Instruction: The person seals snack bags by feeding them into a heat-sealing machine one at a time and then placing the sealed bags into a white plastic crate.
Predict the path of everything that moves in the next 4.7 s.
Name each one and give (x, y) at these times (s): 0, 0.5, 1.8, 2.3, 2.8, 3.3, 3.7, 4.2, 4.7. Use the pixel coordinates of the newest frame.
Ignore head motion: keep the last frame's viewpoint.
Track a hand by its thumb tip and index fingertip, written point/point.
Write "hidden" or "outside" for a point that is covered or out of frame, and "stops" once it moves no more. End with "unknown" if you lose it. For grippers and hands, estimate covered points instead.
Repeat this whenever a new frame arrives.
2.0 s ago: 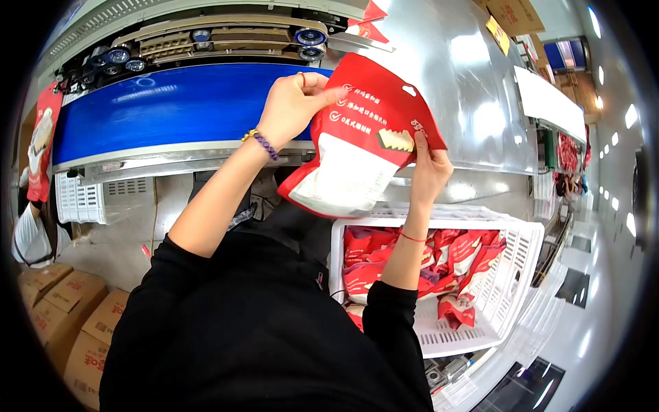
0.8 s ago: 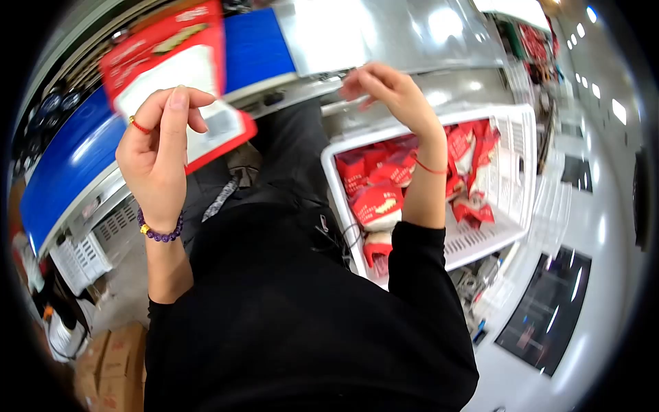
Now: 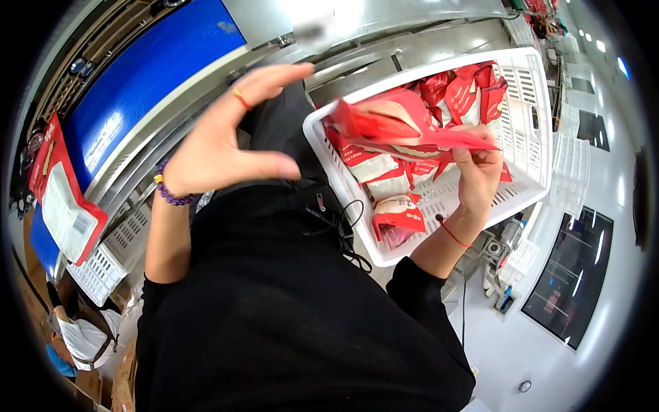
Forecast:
red snack bag: (399, 126) (192, 69) (143, 55) (92, 99) (92, 99) (92, 99) (92, 99) (92, 99) hidden
red snack bag: hidden hidden hidden hidden (483, 84) (540, 107) (291, 89) (193, 23) outside
left hand: (294, 146)/(309, 72) (192, 94)/(192, 74) (107, 54)/(120, 62) (122, 106)/(136, 103) (250, 77)/(260, 86) (248, 78)/(256, 81) (259, 102)/(253, 58) (199, 27)/(196, 34) outside
right hand: (450, 135)/(453, 130) (284, 76)/(286, 61) outside (310, 0)/(328, 5) (448, 93)/(469, 89) (544, 144)/(544, 137) (373, 68)/(371, 47) outside outside

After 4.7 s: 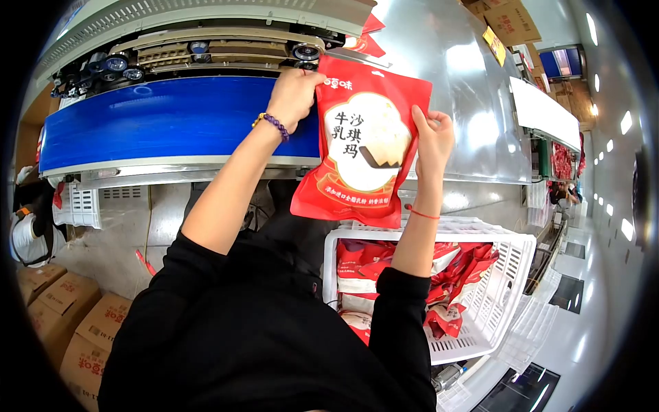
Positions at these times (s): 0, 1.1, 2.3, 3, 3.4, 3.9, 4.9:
red snack bag: (362, 142) (41, 164) (41, 164) (41, 164) hidden hidden hidden
red snack bag: hidden hidden (336, 197) (312, 135) (234, 141) (213, 177) (213, 177)
left hand: (324, 73)/(322, 84) (338, 198)/(340, 205) (316, 134)/(308, 137) (285, 64)/(285, 81) (175, 117)/(187, 135) (322, 226)/(319, 237) (322, 261)/(343, 217)
right hand: (419, 105)/(429, 110) (430, 262)/(437, 254) (414, 174)/(403, 170) (387, 94)/(399, 104) (321, 76)/(336, 86) (440, 265)/(450, 259) (438, 281)/(444, 271)

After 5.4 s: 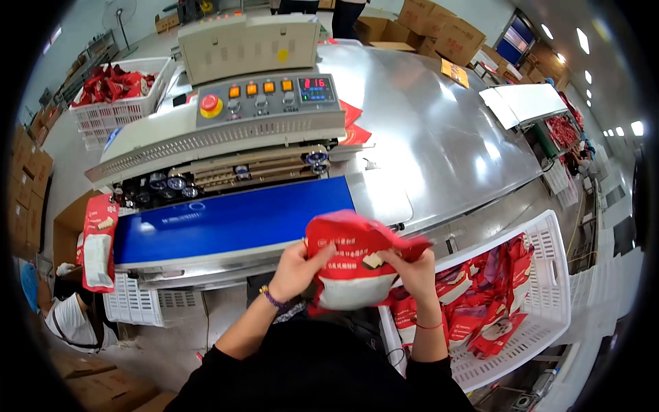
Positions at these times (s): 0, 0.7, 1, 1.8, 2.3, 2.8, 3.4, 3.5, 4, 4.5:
red snack bag: (355, 263) (379, 203) (352, 202) (101, 244) (101, 244) (101, 244) (101, 244) (101, 244) (101, 244) hidden
red snack bag: (496, 335) (496, 335) (496, 335) (496, 335) (501, 324) (410, 267) (364, 266) (361, 270) (388, 226) (382, 203)
left hand: (332, 247)/(334, 243) (335, 169)/(337, 176) (306, 166)/(309, 174) (356, 247)/(360, 256) (378, 258)/(379, 268) (386, 286)/(382, 247) (337, 274)/(339, 253) (337, 278)/(338, 260) (343, 202)/(338, 210) (324, 167)/(324, 174)
right hand: (384, 251)/(388, 247) (404, 165)/(401, 169) (376, 160)/(388, 164) (484, 261)/(481, 260) (503, 332)/(514, 330) (458, 272)/(451, 252) (374, 278)/(386, 233) (370, 272)/(369, 253) (410, 210)/(409, 212) (397, 163)/(406, 167)

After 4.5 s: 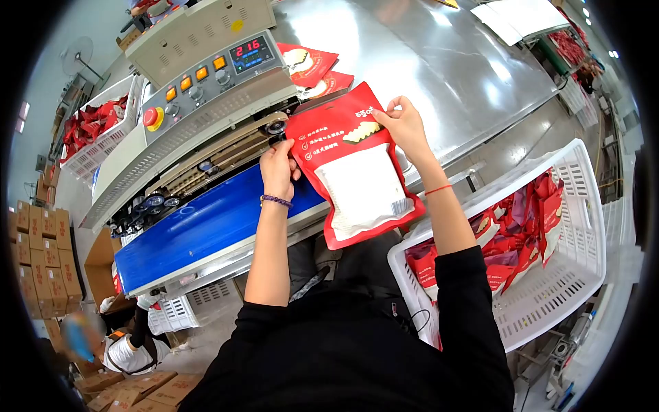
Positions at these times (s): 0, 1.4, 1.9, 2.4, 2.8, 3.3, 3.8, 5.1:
red snack bag: (353, 168) (105, 288) (105, 288) (105, 288) (105, 288) hidden hidden hidden
red snack bag: hidden (554, 198) (560, 230) (320, 263) (344, 216) (358, 167) (284, 190) (173, 247)
left hand: (289, 136)/(292, 143) (376, 244)/(379, 257) (374, 256)/(380, 252) (310, 249)/(308, 231) (297, 199)/(305, 198) (309, 137)/(316, 144) (251, 150)/(260, 159) (369, 242)/(372, 239)
right hand: (375, 108)/(388, 109) (535, 208)/(554, 205) (573, 246)/(572, 245) (371, 259)/(371, 233) (392, 185)/(391, 187) (399, 111)/(396, 110) (335, 114)/(352, 114) (537, 186)/(544, 187)

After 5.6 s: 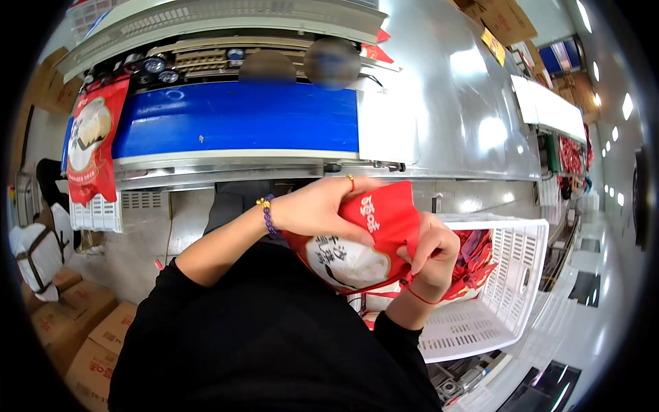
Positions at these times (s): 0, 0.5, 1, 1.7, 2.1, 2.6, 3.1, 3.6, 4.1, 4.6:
red snack bag: (355, 242) (357, 163) (377, 130) (294, 120) (297, 141) (297, 141) (297, 141) (297, 141) hidden hidden
red snack bag: hidden hidden hidden hidden hidden (458, 249) (462, 246) (365, 194) (393, 132) (356, 120)
left hand: (372, 240)/(390, 190) (350, 152)/(353, 153) (349, 81)/(347, 91) (227, 82)/(237, 90) (369, 182)/(368, 194) (377, 207)/(373, 214) (358, 232)/(379, 196) (327, 176)/(335, 168) (352, 88)/(346, 96) (315, 66)/(317, 77)
right hand: (392, 252)/(417, 264) (429, 175)/(434, 160) (426, 114)/(435, 119) (346, 80)/(354, 81) (443, 239)/(448, 237) (445, 237)/(455, 233) (471, 259)/(474, 259) (375, 209)/(384, 196) (430, 122)/(422, 123) (404, 86)/(407, 95)

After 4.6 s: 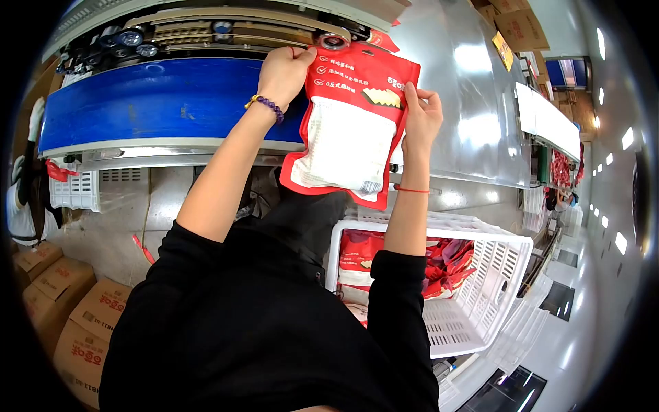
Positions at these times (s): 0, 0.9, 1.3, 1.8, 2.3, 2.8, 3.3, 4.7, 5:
red snack bag: (352, 122) (63, 125) (63, 125) (63, 125) (63, 125) hidden hidden hidden hidden
red snack bag: (360, 260) (365, 257) (412, 282) (355, 184) (382, 129) (305, 117) (25, 146) stops
red snack bag: hidden hidden hidden (364, 245) (364, 245) (364, 245) (364, 245) (318, 169) (342, 138)
left hand: (312, 46)/(312, 59) (358, 241)/(349, 248) (357, 282)/(392, 242) (324, 122)/(334, 123) (341, 65)/(339, 77) (234, 54)/(239, 69) (356, 246)/(357, 247) (296, 170)/(305, 157) (342, 114)/(344, 114)
right hand: (410, 81)/(412, 91) (376, 252)/(391, 247) (422, 277)/(431, 280) (407, 180)/(407, 172) (436, 101)/(443, 113) (369, 66)/(385, 84) (417, 241)/(420, 245) (373, 189)/(371, 179) (423, 145)/(420, 141)

